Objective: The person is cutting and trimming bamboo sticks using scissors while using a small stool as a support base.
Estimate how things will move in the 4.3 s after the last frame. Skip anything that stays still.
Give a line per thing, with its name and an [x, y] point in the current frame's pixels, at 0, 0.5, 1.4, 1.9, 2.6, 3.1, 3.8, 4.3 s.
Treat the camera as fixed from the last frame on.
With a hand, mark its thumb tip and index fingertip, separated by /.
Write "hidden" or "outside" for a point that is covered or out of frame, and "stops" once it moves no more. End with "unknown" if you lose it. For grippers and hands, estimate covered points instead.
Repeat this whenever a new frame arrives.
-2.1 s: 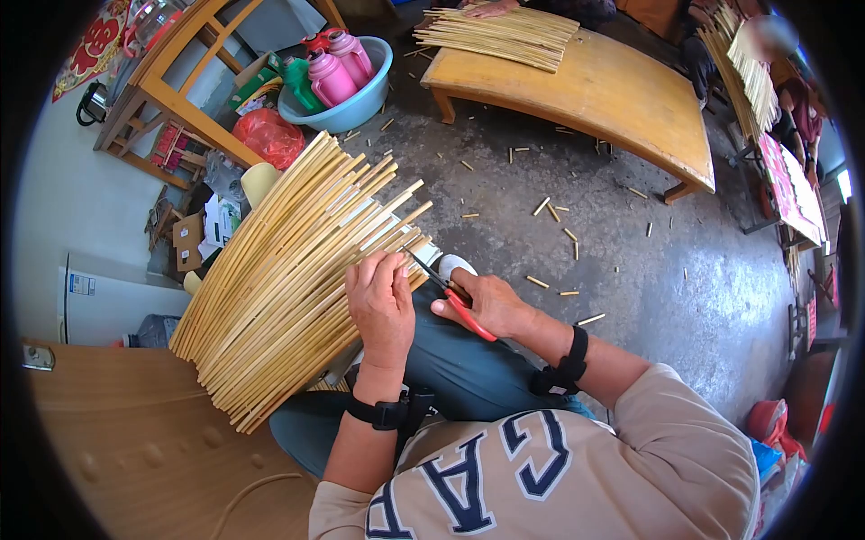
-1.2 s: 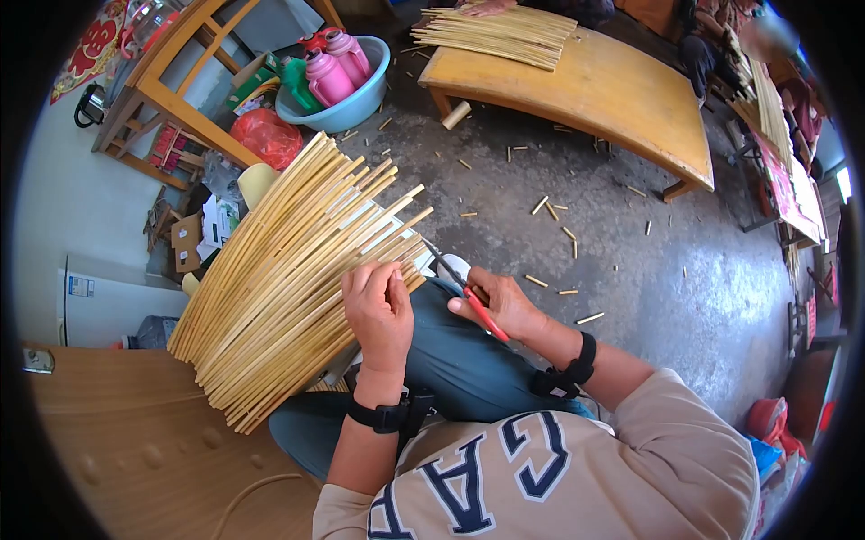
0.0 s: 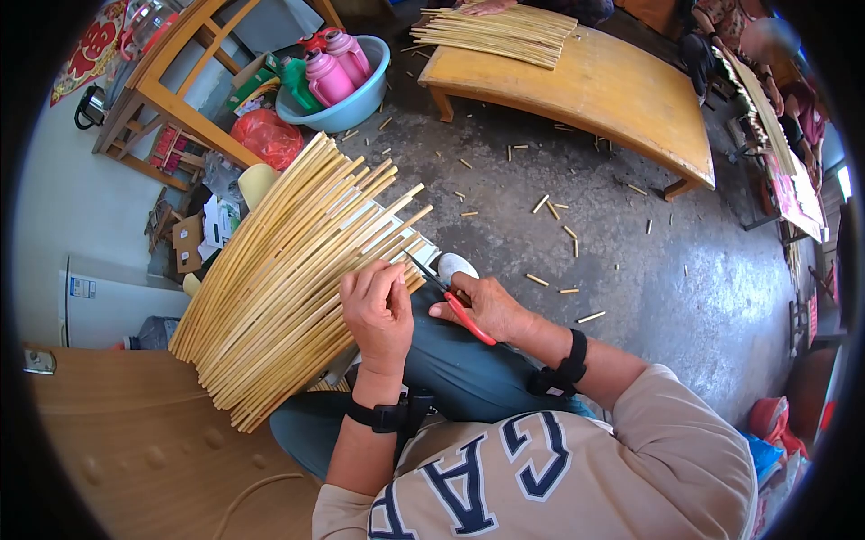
red-handled scissors: [449, 296] [467, 295] [455, 293] [454, 295] [451, 295] [465, 288] [449, 291] [446, 294]
left hand: [396, 274]/[401, 263] [395, 275]/[398, 268] [393, 264]/[391, 255] [400, 262]/[396, 256] [401, 258]/[399, 256] [401, 261]/[397, 259] [396, 259]/[391, 245] [398, 260]/[396, 252]
right hand: [431, 310]/[461, 301] [451, 305]/[478, 300] [442, 305]/[467, 299] [438, 308]/[467, 299] [434, 310]/[460, 300] [445, 302]/[469, 293] [432, 307]/[457, 296] [426, 305]/[453, 294]

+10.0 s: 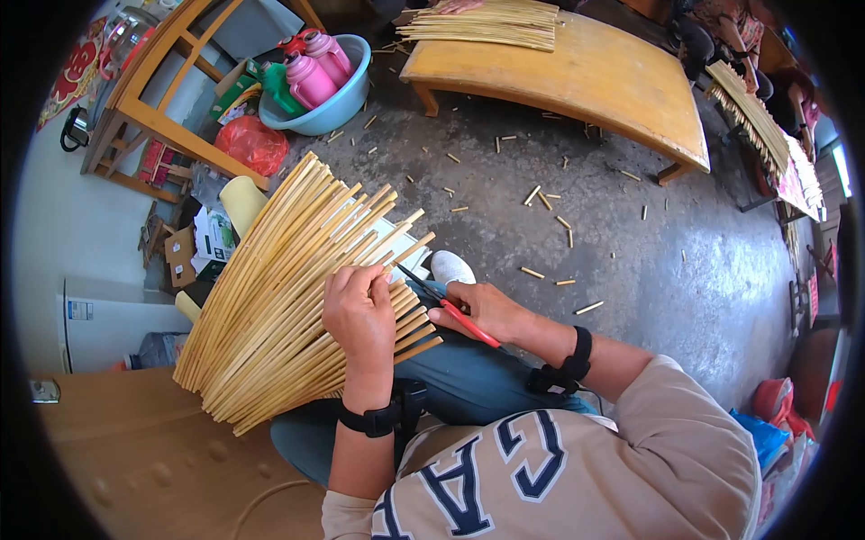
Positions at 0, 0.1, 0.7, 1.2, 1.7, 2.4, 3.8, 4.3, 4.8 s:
red-handled scissors: [445, 302] [444, 301] [438, 296] [438, 297] [447, 298] [440, 296] [438, 296] [470, 303] [448, 294]
right hand: [428, 313]/[458, 313] [427, 313]/[456, 313] [423, 307]/[452, 303] [421, 310]/[450, 310] [429, 309]/[460, 307] [425, 313]/[448, 298] [422, 313]/[447, 302] [450, 308]/[470, 297] [433, 309]/[457, 302]

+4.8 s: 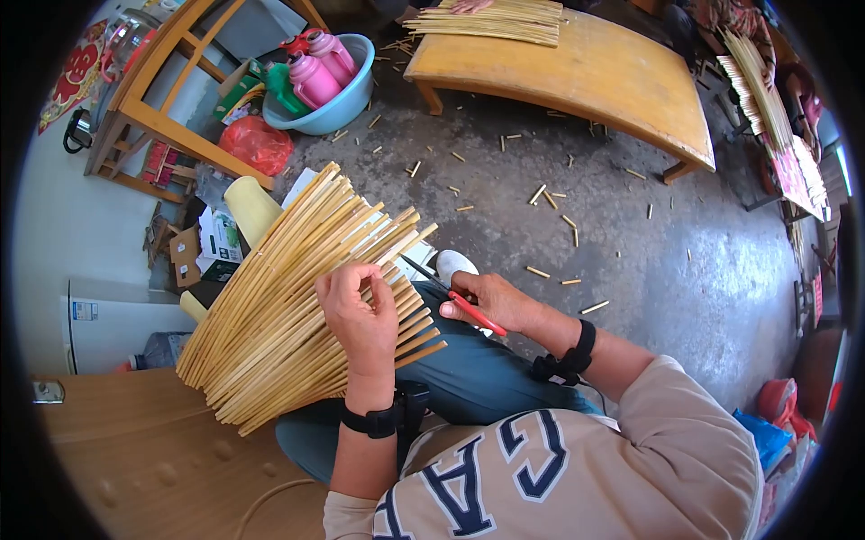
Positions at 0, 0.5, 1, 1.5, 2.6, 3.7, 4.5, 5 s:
left hand: [374, 273]/[373, 268] [377, 277]/[365, 251] [382, 273]/[380, 258] [385, 269]/[384, 257] [382, 280]/[382, 269] [376, 276]/[364, 250] [382, 271]/[380, 262] [385, 271]/[385, 261]

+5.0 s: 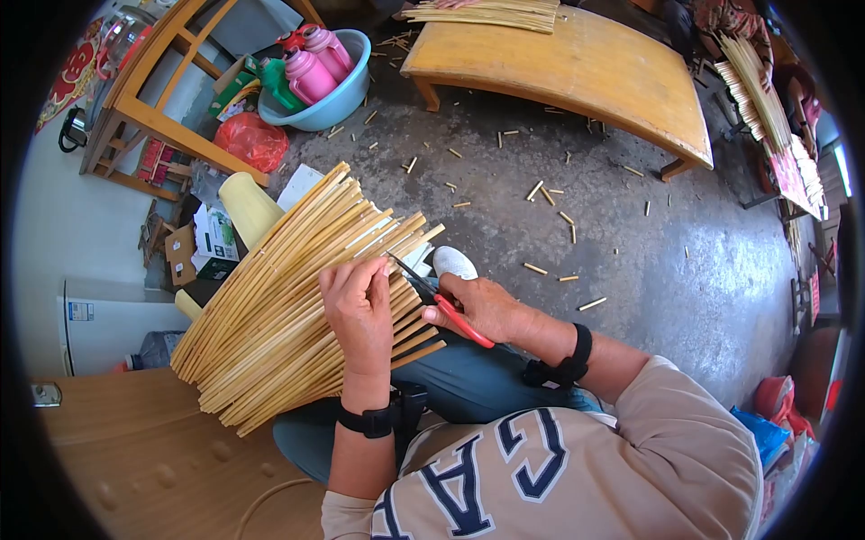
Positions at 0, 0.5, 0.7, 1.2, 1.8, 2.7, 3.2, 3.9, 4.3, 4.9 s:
red-handled scissors: [438, 297] [458, 283] [459, 296] [442, 285] [439, 290] [435, 289] [435, 291] [448, 287] [450, 296] [442, 290]
left hand: [383, 268]/[383, 258] [374, 270]/[376, 260] [366, 271]/[362, 255] [365, 274]/[359, 255] [379, 266]/[372, 252] [382, 263]/[379, 251] [383, 265]/[380, 254] [381, 267]/[378, 256] [377, 269]/[376, 256] [364, 267]/[363, 255]
right hand: [421, 313]/[451, 300] [437, 303]/[462, 298] [442, 308]/[470, 303] [426, 297]/[455, 296] [426, 309]/[452, 288] [421, 311]/[444, 284] [419, 313]/[445, 287] [429, 306]/[453, 289] [434, 313]/[461, 303] [429, 311]/[447, 285]

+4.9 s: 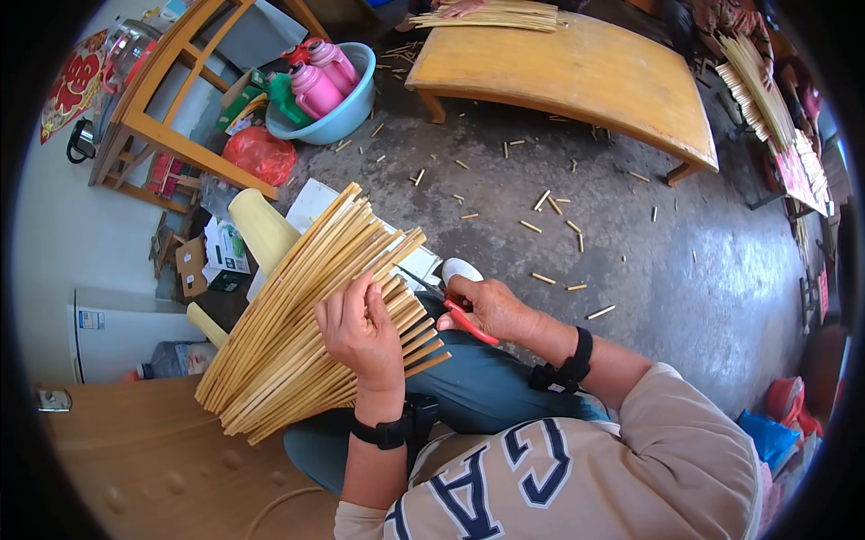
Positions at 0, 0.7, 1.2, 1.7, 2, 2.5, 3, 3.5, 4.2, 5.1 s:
left hand: [372, 283]/[370, 272] [382, 279]/[379, 266] [385, 279]/[384, 268] [394, 284]/[394, 276] [376, 281]/[375, 264] [382, 282]/[381, 261] [385, 281]/[386, 265] [385, 283]/[387, 268] [379, 284]/[382, 277] [379, 287]/[380, 275]
right hand: [436, 325]/[454, 299] [429, 326]/[451, 305] [428, 326]/[451, 303] [424, 319]/[452, 302] [446, 325]/[469, 309] [433, 319]/[458, 305] [428, 320]/[448, 297] [426, 322]/[453, 315] [449, 315]/[470, 313] [442, 303]/[464, 304]

